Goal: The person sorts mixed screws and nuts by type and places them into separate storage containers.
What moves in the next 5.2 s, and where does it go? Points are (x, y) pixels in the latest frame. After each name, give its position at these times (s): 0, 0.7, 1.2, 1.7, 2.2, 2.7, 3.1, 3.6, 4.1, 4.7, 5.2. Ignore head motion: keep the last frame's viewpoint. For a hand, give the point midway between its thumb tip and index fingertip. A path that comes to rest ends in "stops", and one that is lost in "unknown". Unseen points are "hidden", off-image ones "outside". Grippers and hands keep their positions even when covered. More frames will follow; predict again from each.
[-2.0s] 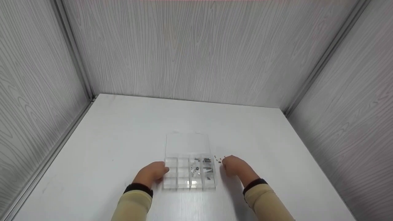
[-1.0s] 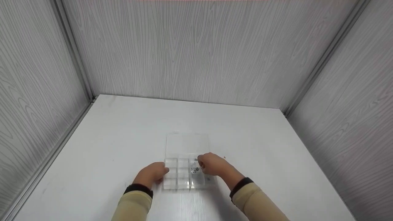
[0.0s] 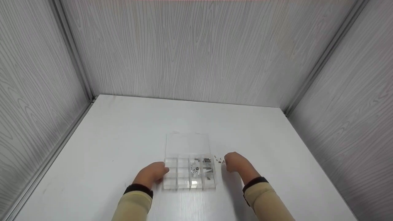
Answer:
small silver nut: hidden (224, 164) (210, 157) (199, 159) hidden hidden hidden hidden hidden hidden hidden
small metal screw: hidden hidden hidden hidden hidden (224, 166) (224, 165) (220, 166) (211, 171) hidden hidden
right hand: (226, 165) (224, 164) (208, 155) (198, 155) (215, 155) (223, 165) (222, 164) (220, 164) (212, 170) (213, 165) (229, 164)

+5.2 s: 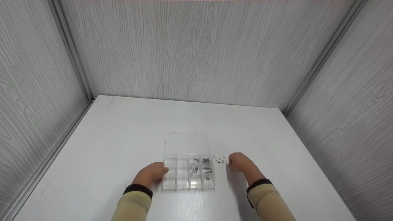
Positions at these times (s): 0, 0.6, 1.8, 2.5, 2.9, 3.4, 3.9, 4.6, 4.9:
small silver nut: hidden (230, 165) (201, 166) hidden hidden hidden hidden hidden hidden
small dark nut: hidden hidden hidden (228, 165) (228, 164) (228, 162) (215, 157) (199, 158) (198, 161)
right hand: (228, 164) (229, 164) (199, 163) (218, 153) (226, 161) (225, 161) (213, 155) (196, 154) (204, 150)

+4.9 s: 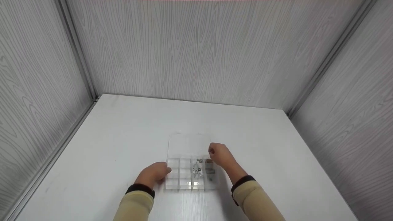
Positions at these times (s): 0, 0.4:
right hand: (207, 150) (216, 158)

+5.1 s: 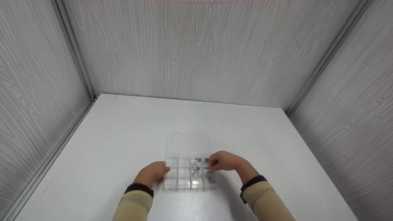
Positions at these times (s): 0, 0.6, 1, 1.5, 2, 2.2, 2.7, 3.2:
small metal screw: hidden (224, 161) (224, 161) (223, 162) (213, 166) (212, 168) (209, 173) hidden
right hand: (209, 166) (224, 157) (223, 160) (221, 161) (213, 165) (212, 167) (210, 170) (216, 156)

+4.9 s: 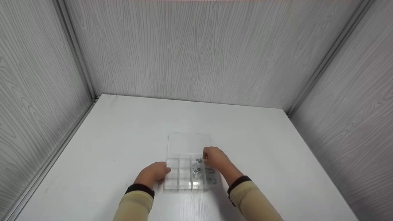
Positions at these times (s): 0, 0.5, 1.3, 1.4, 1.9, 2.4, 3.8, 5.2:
right hand: (203, 156) (203, 154) (215, 154) (215, 155) (213, 153) (213, 156) (216, 158) (219, 156)

